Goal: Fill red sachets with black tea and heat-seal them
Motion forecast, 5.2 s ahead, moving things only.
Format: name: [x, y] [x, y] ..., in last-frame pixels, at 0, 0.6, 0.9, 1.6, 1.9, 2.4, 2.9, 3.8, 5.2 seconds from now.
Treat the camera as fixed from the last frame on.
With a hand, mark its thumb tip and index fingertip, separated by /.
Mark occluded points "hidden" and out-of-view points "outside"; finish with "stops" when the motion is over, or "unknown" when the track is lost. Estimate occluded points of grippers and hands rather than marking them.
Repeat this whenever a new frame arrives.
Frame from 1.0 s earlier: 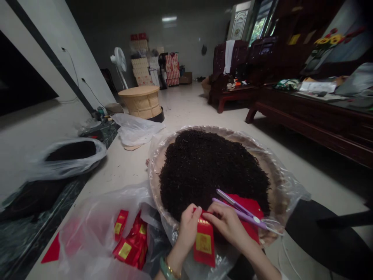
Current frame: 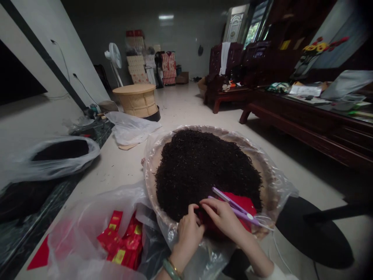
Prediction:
red sachet with gold label: hidden [192, 202] [191, 204] [202, 218] [200, 217] [194, 220] [194, 212] [184, 205] [160, 192]
red sachet with gold label: hidden hidden hidden [204, 217] [204, 214] [203, 216] [191, 215] stops
left hand: [203, 226]/[199, 209] [178, 203]/[187, 202] [180, 199]/[179, 187] [205, 215]/[195, 196] [196, 209]/[198, 207] [192, 207]/[198, 205] [192, 204]/[196, 208] [181, 209]/[185, 194] [165, 193]/[155, 185]
right hand: [204, 204]/[198, 205] [201, 201]/[193, 192] [202, 197]/[192, 194] [204, 196]/[203, 197] [206, 199]/[201, 202] [204, 205]/[205, 210] [198, 220]/[202, 227] [184, 197]/[179, 210] [182, 209]/[177, 200]

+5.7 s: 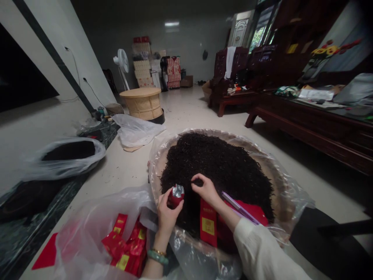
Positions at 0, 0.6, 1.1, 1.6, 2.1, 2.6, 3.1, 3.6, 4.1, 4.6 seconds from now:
red sachet with gold label: [176, 198] [184, 197] [182, 198] [179, 196] [179, 198] [180, 198] [181, 198] [180, 197] [180, 198] [171, 195]
left hand: [179, 199]/[172, 189] [187, 198]/[181, 186] [185, 198]/[179, 186] [183, 197]/[176, 186] [183, 198]/[175, 187] [184, 198]/[176, 186] [185, 198]/[177, 186] [185, 198]/[178, 186] [184, 198]/[176, 186] [178, 193]/[166, 184]
right hand: [191, 184]/[193, 181] [206, 167]/[196, 169] [199, 177]/[185, 173] [196, 203]/[188, 186] [203, 209]/[195, 201] [203, 194]/[196, 191] [190, 190]/[181, 184] [183, 193]/[179, 185] [184, 191]/[177, 185] [181, 210]/[181, 211]

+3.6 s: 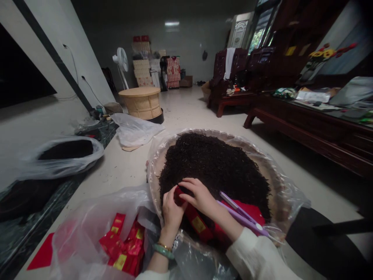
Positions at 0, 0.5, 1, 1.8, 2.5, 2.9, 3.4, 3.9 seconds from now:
purple handheld heat sealer: [241, 213] [241, 213] [241, 213] [241, 213] [241, 213] [241, 213] [240, 212] [241, 222]
red sachet with gold label: [179, 197] [178, 197] [170, 195] [175, 200] [191, 214] [192, 217] [190, 210] [194, 214]
left hand: [184, 198]/[177, 186] [183, 198]/[174, 185] [177, 193]/[165, 184] [181, 198]/[170, 186] [198, 221]/[194, 209] [200, 227]/[197, 209] [198, 210]/[194, 207] [205, 216]/[199, 210]
right hand: [181, 193]/[178, 185] [183, 191]/[176, 185] [180, 210]/[179, 211] [183, 204]/[181, 186] [183, 191]/[191, 195] [183, 192]/[193, 200] [228, 211]/[228, 199] [219, 219]/[220, 201]

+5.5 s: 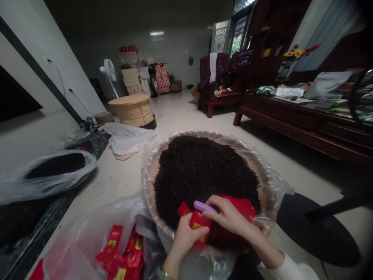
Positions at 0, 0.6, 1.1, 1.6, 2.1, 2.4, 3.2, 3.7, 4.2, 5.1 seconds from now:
purple handheld heat sealer: [219, 214] [218, 216] [217, 216] [219, 215] [232, 208] stops
red sachet with gold label: [200, 229] [199, 231] [199, 232] [200, 232] [192, 226] [197, 238] [111, 251] stops
red sachet with gold label: [186, 213] [186, 213] [186, 213] [186, 213] [186, 213] [186, 213] [190, 220] [189, 214] [192, 223] [189, 232]
left hand: [208, 230]/[203, 220] [201, 207]/[200, 206] [201, 207]/[200, 206] [209, 219]/[203, 207] [194, 207]/[191, 207] [199, 213]/[196, 214] [166, 209]/[165, 206] [188, 209]/[188, 206] [190, 211]/[189, 205] [190, 215]/[193, 217]
right hand: [202, 212]/[205, 212] [202, 215]/[206, 216] [202, 215]/[206, 217] [203, 212]/[206, 214] [219, 209]/[220, 197] [198, 212]/[203, 220] [184, 210]/[182, 200] [193, 212]/[190, 191] [194, 208]/[187, 200] [199, 217]/[196, 226]

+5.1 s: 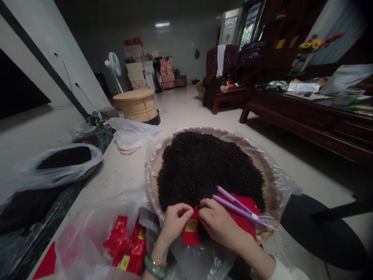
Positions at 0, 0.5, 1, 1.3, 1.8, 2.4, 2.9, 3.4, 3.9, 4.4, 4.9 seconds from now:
red sachet with gold label: [191, 226] [198, 215] [195, 206] [190, 210] [166, 199] [161, 197] [167, 197] [173, 198] [178, 199] stops
left hand: [193, 210]/[195, 213] [192, 207]/[197, 209] [191, 210]/[194, 194] [183, 216]/[190, 199] [170, 200]/[165, 189] [164, 197]/[157, 190] [170, 198]/[164, 189] [175, 200]/[170, 189] [179, 203]/[175, 189] [182, 203]/[179, 188] [181, 200]/[175, 187]
right hand: [201, 213]/[198, 222] [193, 218]/[195, 227] [195, 209]/[189, 213] [191, 203]/[180, 210] [187, 188]/[182, 182] [183, 221]/[177, 208] [187, 217]/[184, 200] [193, 207]/[188, 196] [194, 190]/[194, 186] [184, 197]/[177, 187] [195, 197]/[185, 188]

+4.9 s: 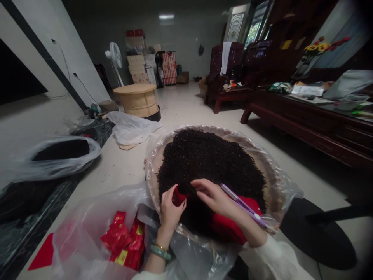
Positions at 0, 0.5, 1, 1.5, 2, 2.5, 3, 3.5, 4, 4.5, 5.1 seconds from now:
red sachet with gold label: [179, 196] [178, 197] [178, 197] [180, 196] [182, 197] [187, 197] [189, 203] [189, 209] [188, 205] [187, 203] [191, 200]
left hand: [181, 198]/[177, 185] [181, 198]/[177, 184] [180, 198]/[176, 184] [182, 198]/[179, 184] [181, 198]/[180, 185] [189, 209]/[184, 192] [191, 210]/[191, 201] [192, 214]/[191, 198] [193, 213]/[188, 196] [194, 210]/[184, 191] [195, 217]/[193, 202]
right hand: [197, 196]/[187, 187] [194, 217]/[190, 214] [201, 206]/[190, 198] [192, 193]/[183, 184] [182, 199]/[184, 195] [195, 187]/[194, 193] [194, 199]/[192, 207] [196, 208]/[193, 211] [196, 198]/[190, 198] [191, 203]/[189, 202] [195, 200]/[197, 203]

